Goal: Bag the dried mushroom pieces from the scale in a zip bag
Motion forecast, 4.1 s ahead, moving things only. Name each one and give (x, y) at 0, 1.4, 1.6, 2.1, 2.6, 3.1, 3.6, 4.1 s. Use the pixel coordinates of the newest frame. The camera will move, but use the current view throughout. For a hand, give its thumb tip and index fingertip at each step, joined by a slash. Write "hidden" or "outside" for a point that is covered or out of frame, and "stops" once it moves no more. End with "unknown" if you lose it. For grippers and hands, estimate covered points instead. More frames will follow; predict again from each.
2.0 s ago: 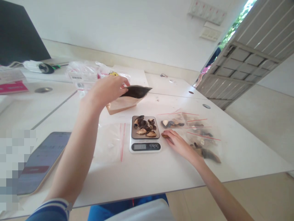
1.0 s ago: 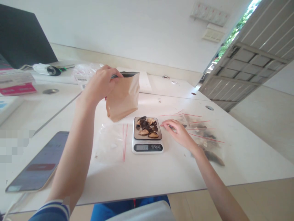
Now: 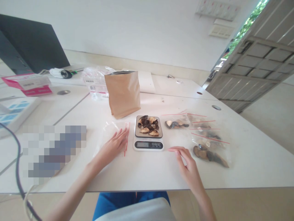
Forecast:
clear zip bag with red seal: (113, 136) (124, 122) (124, 122) (127, 124) (128, 124) (128, 124) (124, 123) (124, 122)
small pinch of dried mushroom pieces: hidden (155, 127) (156, 127) (160, 121) (129, 128) (127, 131) (123, 130) (123, 129)
left hand: (126, 140)/(131, 132) (113, 121)/(119, 116) (113, 122)/(119, 118) (116, 123)/(121, 118) (117, 123)/(121, 118) (115, 123)/(121, 119) (110, 122)/(117, 118) (110, 121)/(116, 118)
right hand: (175, 151)/(169, 151) (152, 131)/(153, 120) (154, 129)/(153, 124) (156, 122)/(156, 119) (151, 117)/(149, 112) (168, 137)/(166, 136) (138, 122)/(136, 113) (140, 128)/(141, 125)

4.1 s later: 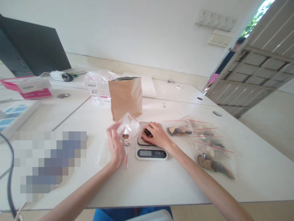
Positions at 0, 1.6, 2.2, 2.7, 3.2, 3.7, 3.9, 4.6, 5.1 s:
clear zip bag with red seal: (127, 130) hidden (131, 144) (137, 144) (148, 152) (149, 161) (149, 162) (146, 164) (147, 163)
pile of dried mushroom pieces: (148, 133) (131, 126) (132, 141) (137, 144) (148, 160) (147, 164) (147, 166) (144, 166) (145, 166)
right hand: (143, 135)/(144, 132) (130, 130)/(125, 122) (135, 137)/(127, 126) (146, 166)/(154, 135) (168, 150)/(162, 147) (176, 151)/(166, 149) (176, 152)/(166, 148) (172, 152)/(167, 149) (172, 152)/(166, 149)

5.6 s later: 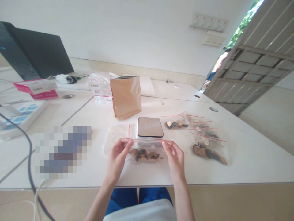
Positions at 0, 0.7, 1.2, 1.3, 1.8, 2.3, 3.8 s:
left hand: (132, 141)/(132, 144) (134, 142)/(134, 144) (134, 144)/(136, 145) (135, 144)/(135, 145) (137, 146)/(139, 146) (139, 146)/(139, 148) (145, 148)/(146, 150)
right hand: (163, 142)/(160, 142) (164, 143)/(160, 144) (160, 144)/(159, 145) (160, 144)/(159, 145) (156, 145)/(154, 143) (156, 146)/(154, 147) (148, 148)/(146, 150)

